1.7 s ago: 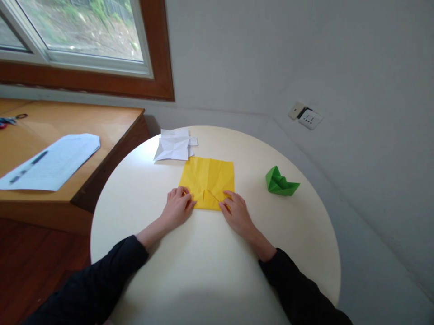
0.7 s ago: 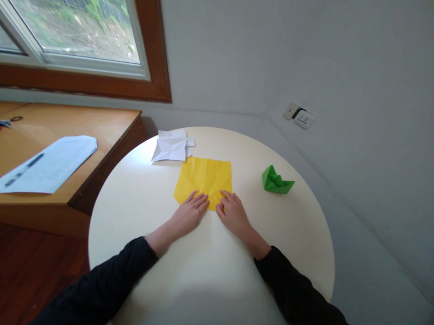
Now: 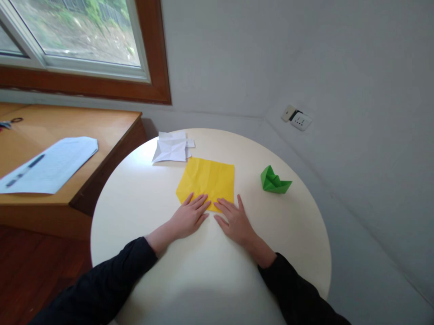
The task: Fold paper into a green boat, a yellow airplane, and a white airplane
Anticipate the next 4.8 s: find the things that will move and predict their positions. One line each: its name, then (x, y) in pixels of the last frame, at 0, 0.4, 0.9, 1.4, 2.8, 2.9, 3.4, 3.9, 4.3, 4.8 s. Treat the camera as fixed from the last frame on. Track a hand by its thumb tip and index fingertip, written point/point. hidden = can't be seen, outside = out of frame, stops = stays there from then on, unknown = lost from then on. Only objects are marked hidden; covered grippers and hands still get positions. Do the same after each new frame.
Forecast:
yellow paper sheet: (207, 183) (211, 186) (211, 185) (213, 162) (209, 190) (209, 190) (211, 187) (209, 190) (209, 186) (210, 185)
left hand: (209, 215)/(212, 203) (205, 223)/(211, 208) (205, 224)/(210, 208) (193, 178)/(195, 180) (180, 218)/(189, 204) (182, 218)/(189, 204) (188, 208)/(194, 204) (187, 217)/(193, 208) (189, 208)/(190, 212) (189, 204)/(192, 204)
right hand: (218, 214)/(212, 204) (216, 220)/(207, 211) (218, 218)/(206, 215) (235, 173)/(228, 156) (197, 226)/(192, 213) (197, 225)/(192, 213) (198, 217)/(194, 210) (200, 222)/(195, 221) (200, 206)/(202, 211) (206, 200)/(202, 199)

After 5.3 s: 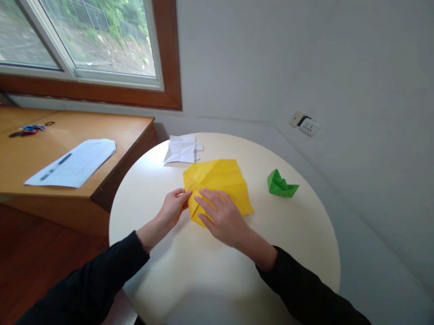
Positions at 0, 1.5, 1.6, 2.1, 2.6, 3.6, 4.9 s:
yellow paper sheet: (216, 184) (220, 191) (221, 190) (221, 191) (223, 191) (226, 235) (215, 247)
left hand: (196, 191)/(191, 194) (202, 209)/(200, 215) (202, 207)/(201, 214) (202, 206)/(205, 205) (204, 219)/(209, 212) (196, 222)/(202, 215) (196, 215)/(199, 213)
right hand: (203, 214)/(194, 199) (211, 209)/(214, 217) (212, 206)/(217, 215) (214, 205)/(216, 206) (215, 205)/(217, 205) (208, 201)/(205, 200) (204, 203)/(204, 204)

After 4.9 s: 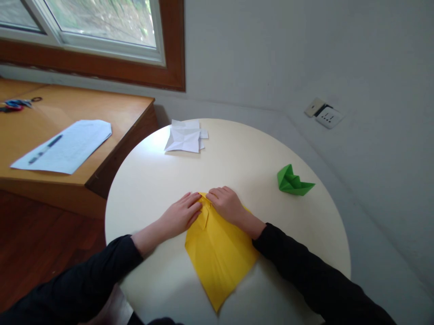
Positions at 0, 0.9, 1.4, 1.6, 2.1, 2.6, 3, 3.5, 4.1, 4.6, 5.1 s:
yellow paper sheet: (220, 247) (221, 249) (220, 247) (220, 246) (239, 234) (237, 228) (238, 217) (238, 215) (242, 213) (245, 202) (243, 207)
left hand: (199, 212)/(202, 209) (199, 212)/(206, 200) (199, 211)/(206, 201) (199, 212)/(206, 201) (201, 215)/(203, 210) (190, 221)/(210, 213) (201, 224)/(214, 214) (201, 224)/(217, 214) (206, 216)/(219, 213) (206, 215)/(218, 210) (206, 222)/(213, 219)
right hand: (209, 199)/(208, 199) (211, 208)/(203, 199) (226, 218)/(221, 203) (238, 217)/(234, 202) (209, 233)/(213, 206) (217, 239)/(215, 206) (228, 227)/(220, 201) (232, 219)/(222, 199) (230, 216)/(222, 200) (228, 235)/(218, 224) (221, 234)/(211, 221)

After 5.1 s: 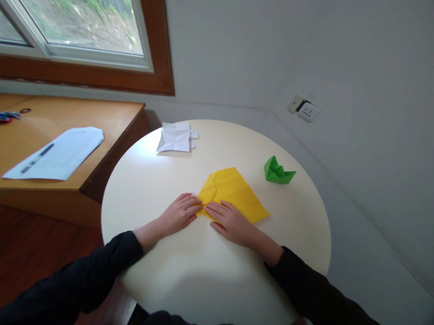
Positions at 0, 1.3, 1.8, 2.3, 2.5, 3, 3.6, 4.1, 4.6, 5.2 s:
yellow paper sheet: (231, 196) (216, 188) (217, 191) (216, 191) (215, 190) (215, 190) (223, 191) (232, 196) (227, 201) (224, 213)
left hand: (198, 212)/(204, 209) (188, 193)/(192, 187) (208, 215)/(206, 195) (206, 214)/(203, 194) (206, 215)/(202, 194) (206, 214)/(201, 193) (199, 202)/(198, 187) (190, 210)/(202, 201) (199, 211)/(203, 207) (187, 207)/(192, 188)
right hand: (212, 222)/(203, 211) (205, 186)/(207, 185) (204, 183)/(208, 184) (203, 183)/(206, 184) (203, 183)/(205, 184) (203, 182)/(206, 182) (213, 181)/(213, 182) (226, 215)/(223, 213) (220, 223)/(215, 213) (207, 180)/(207, 170)

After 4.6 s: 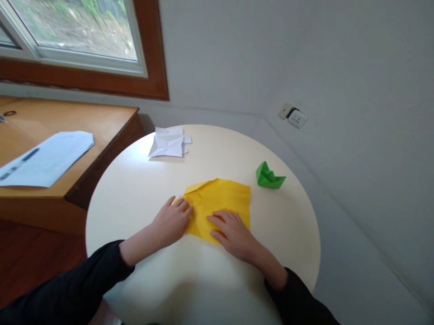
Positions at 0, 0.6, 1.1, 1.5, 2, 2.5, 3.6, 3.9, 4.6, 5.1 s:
yellow paper sheet: (218, 207) (215, 220) (209, 239) (204, 240) (208, 209) (207, 175) (207, 197) (215, 205) (203, 203) (197, 198)
left hand: (190, 218)/(194, 214) (177, 214)/(183, 194) (179, 198)/(188, 194) (179, 187)/(179, 195) (181, 173)/(179, 172) (175, 184)/(186, 180) (172, 215)/(183, 211) (167, 215)/(179, 213) (174, 234)/(181, 219) (154, 208)/(176, 200)
right hand: (211, 230)/(206, 219) (199, 186)/(199, 175) (217, 200)/(193, 182) (209, 186)/(205, 188) (213, 165)/(210, 169) (198, 204)/(190, 197) (245, 213)/(233, 204) (246, 214)/(240, 196) (261, 198)/(257, 185) (207, 236)/(192, 219)

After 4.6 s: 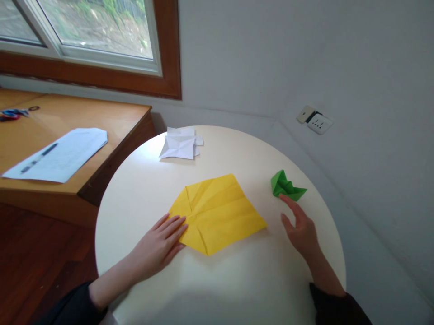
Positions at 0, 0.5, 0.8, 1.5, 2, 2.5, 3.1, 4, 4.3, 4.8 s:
yellow paper sheet: (215, 213) (209, 207) (209, 206) (210, 202) (209, 201) (210, 203) (209, 197) (209, 199) (209, 199) (217, 202)
left hand: (183, 245)/(190, 228) (163, 214)/(186, 207) (174, 213)/(185, 209) (183, 210)/(183, 207) (208, 238)/(211, 215) (209, 239)/(211, 215) (202, 222)/(200, 226) (200, 224)/(208, 216) (202, 233)/(214, 223) (207, 228)/(210, 221)
right hand: (279, 213)/(275, 197) (218, 251)/(203, 230) (221, 242)/(207, 226) (233, 226)/(226, 214) (221, 237)/(215, 222) (222, 237)/(214, 235) (214, 208)/(217, 212) (214, 207)/(215, 207) (214, 209)/(215, 206) (235, 231)/(228, 215)

